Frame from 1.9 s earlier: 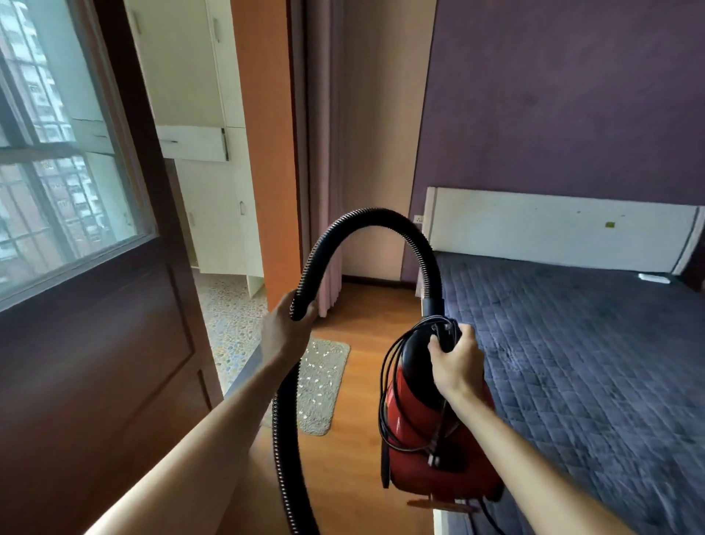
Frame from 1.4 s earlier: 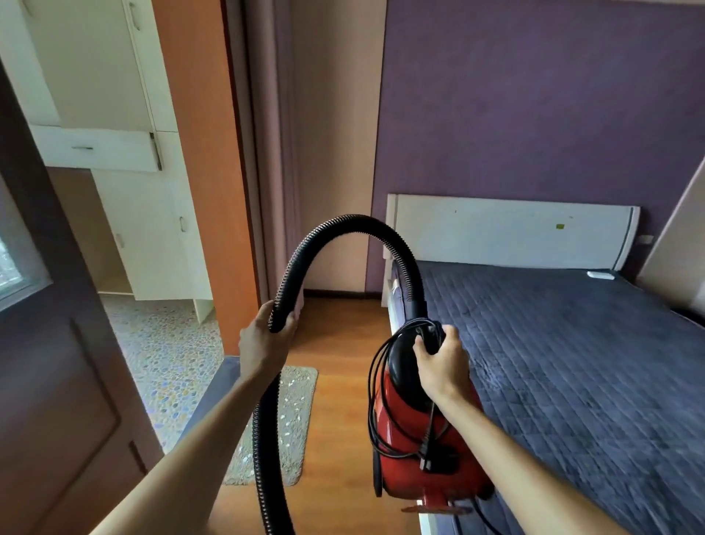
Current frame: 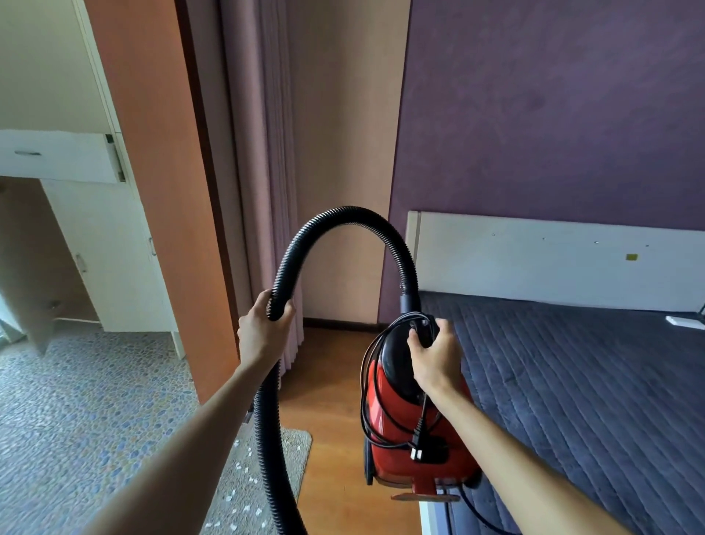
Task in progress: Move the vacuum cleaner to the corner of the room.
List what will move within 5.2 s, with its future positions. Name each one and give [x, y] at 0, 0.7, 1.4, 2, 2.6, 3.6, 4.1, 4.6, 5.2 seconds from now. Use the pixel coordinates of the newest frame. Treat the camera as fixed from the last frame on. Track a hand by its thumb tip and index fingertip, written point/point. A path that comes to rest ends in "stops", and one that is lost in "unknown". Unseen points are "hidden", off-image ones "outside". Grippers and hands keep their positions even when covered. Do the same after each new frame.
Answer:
red and black vacuum cleaner: [419, 408] [386, 323] [384, 297] [385, 276] [373, 261] [340, 268] [336, 302] [331, 335] [326, 368]
black ribbed vacuum hose: [286, 276] [298, 227] [316, 213] [329, 200] [325, 194] [323, 191] [316, 223] [300, 278] [301, 325]
black power plug with cord: [418, 445] [383, 341] [385, 308] [388, 282] [377, 265] [354, 262] [354, 292] [347, 328] [343, 361]
left hand: [288, 302]/[283, 294] [300, 245]/[297, 241] [313, 233]/[310, 232] [322, 223]/[318, 221] [315, 219]/[312, 219] [294, 248]/[288, 246] [293, 295]/[285, 295] [291, 335]/[284, 341] [288, 375]/[282, 382]
right hand: [415, 328]/[431, 323] [382, 264]/[395, 262] [377, 249]/[387, 249] [380, 235]/[387, 234] [364, 229]/[369, 227] [330, 245]/[331, 241] [324, 281]/[321, 278] [317, 318]/[315, 314] [315, 351]/[313, 347]

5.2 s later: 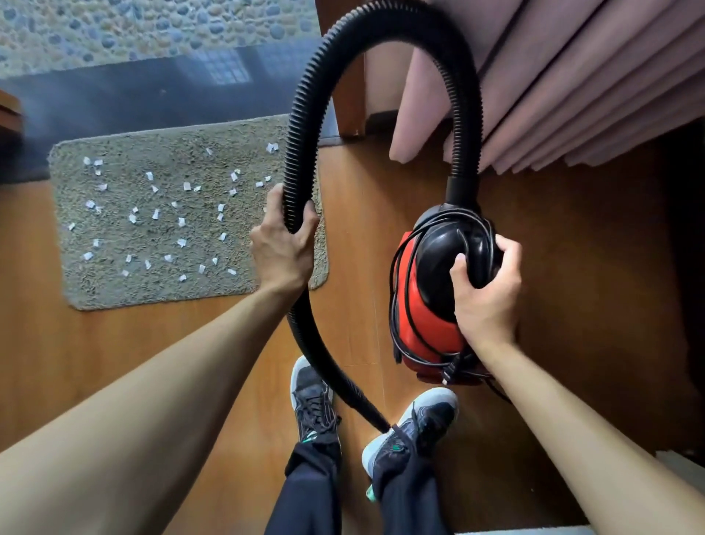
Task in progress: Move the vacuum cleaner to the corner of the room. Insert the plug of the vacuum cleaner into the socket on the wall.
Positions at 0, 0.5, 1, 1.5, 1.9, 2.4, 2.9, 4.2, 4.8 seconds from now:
red and black vacuum cleaner: [443, 296] [437, 281] stops
black ribbed vacuum hose: [301, 160] [319, 170] [322, 168] [308, 169] [354, 139] stops
black power plug with cord: [449, 372] [434, 339] [433, 334] [440, 338] stops
left hand: [306, 197]/[290, 189] [325, 200]/[311, 191] [328, 200]/[311, 189] [307, 218]/[286, 195] [331, 239]/[286, 180] [475, 179]/outside unknown
right hand: [461, 255]/[485, 240] [446, 244]/[468, 233] [445, 241]/[466, 232] [453, 248]/[476, 238] [465, 275]/[501, 232] outside unknown

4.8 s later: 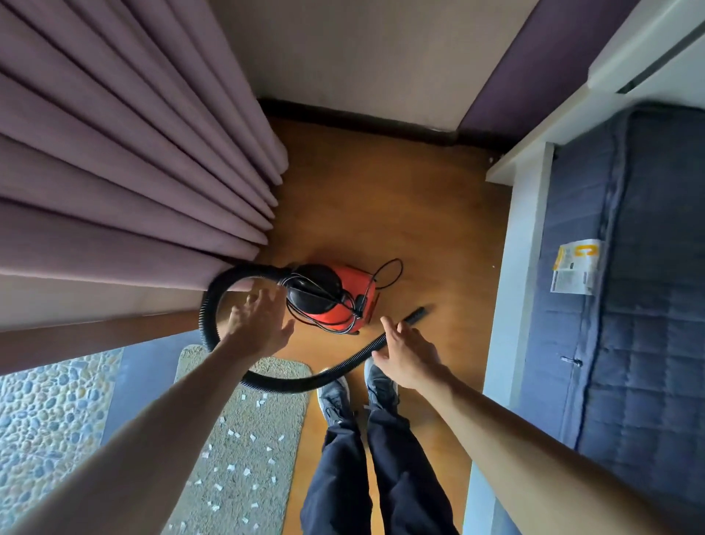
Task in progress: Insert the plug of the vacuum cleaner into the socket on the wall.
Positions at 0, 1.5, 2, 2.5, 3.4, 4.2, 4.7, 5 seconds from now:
black power plug with cord: [355, 315] hidden hidden [365, 288] outside hidden hidden hidden
left hand: [294, 317]/[280, 285] [294, 288]/[302, 277] unknown

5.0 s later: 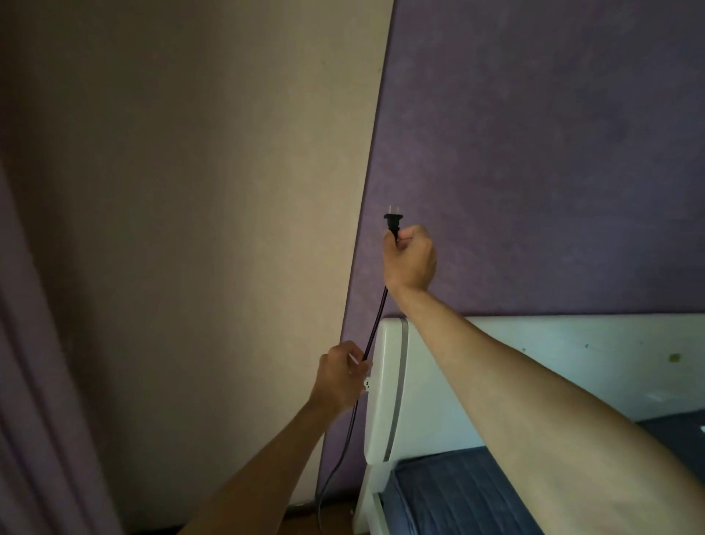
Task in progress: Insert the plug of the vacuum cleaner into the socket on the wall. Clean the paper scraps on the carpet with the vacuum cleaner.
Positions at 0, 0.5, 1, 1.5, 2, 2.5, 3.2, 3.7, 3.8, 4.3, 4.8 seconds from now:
black power plug with cord: [393, 222] [388, 291] [369, 363] [360, 386] [358, 393] [358, 393] [357, 390] [357, 389] [357, 389] hidden hidden
left hand: [366, 362]/[363, 366] [367, 396]/[368, 398] [357, 457]/[356, 459] [348, 468]/[349, 473] [353, 474]/[354, 480] [354, 474]/[354, 479] [357, 468]/[357, 472] [353, 464]/[355, 468] [356, 464]/[357, 466] [344, 434]/[332, 434] [292, 396]/[269, 384]
right hand: [390, 231]/[395, 237] [385, 298]/[388, 303] [368, 369]/[371, 372] [361, 392]/[361, 394] [360, 398]/[360, 399] [360, 400]/[363, 396] [359, 398]/[362, 391] [358, 398]/[362, 392] [359, 398]/[363, 392] [349, 395]/[347, 380] [342, 382]/[336, 354]

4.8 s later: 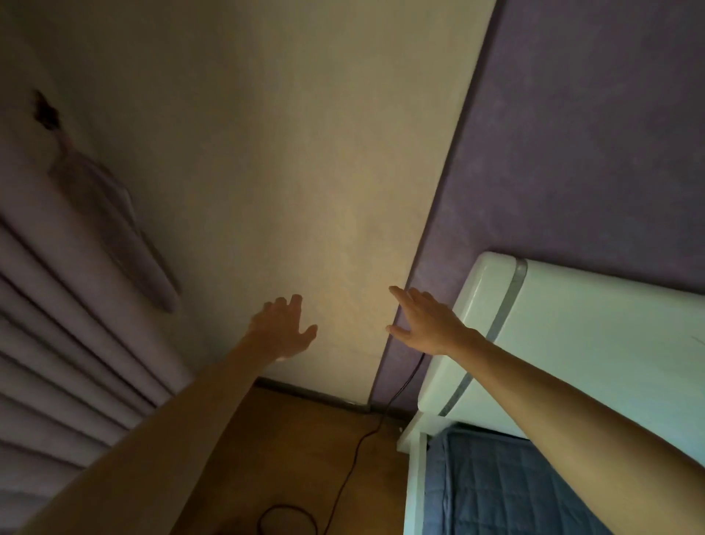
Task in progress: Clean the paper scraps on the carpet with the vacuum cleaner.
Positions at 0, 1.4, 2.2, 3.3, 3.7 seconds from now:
left hand: [317, 322]/[297, 297] outside outside outside outside
right hand: [386, 326]/[391, 286] outside/[214, 484] outside outside outside

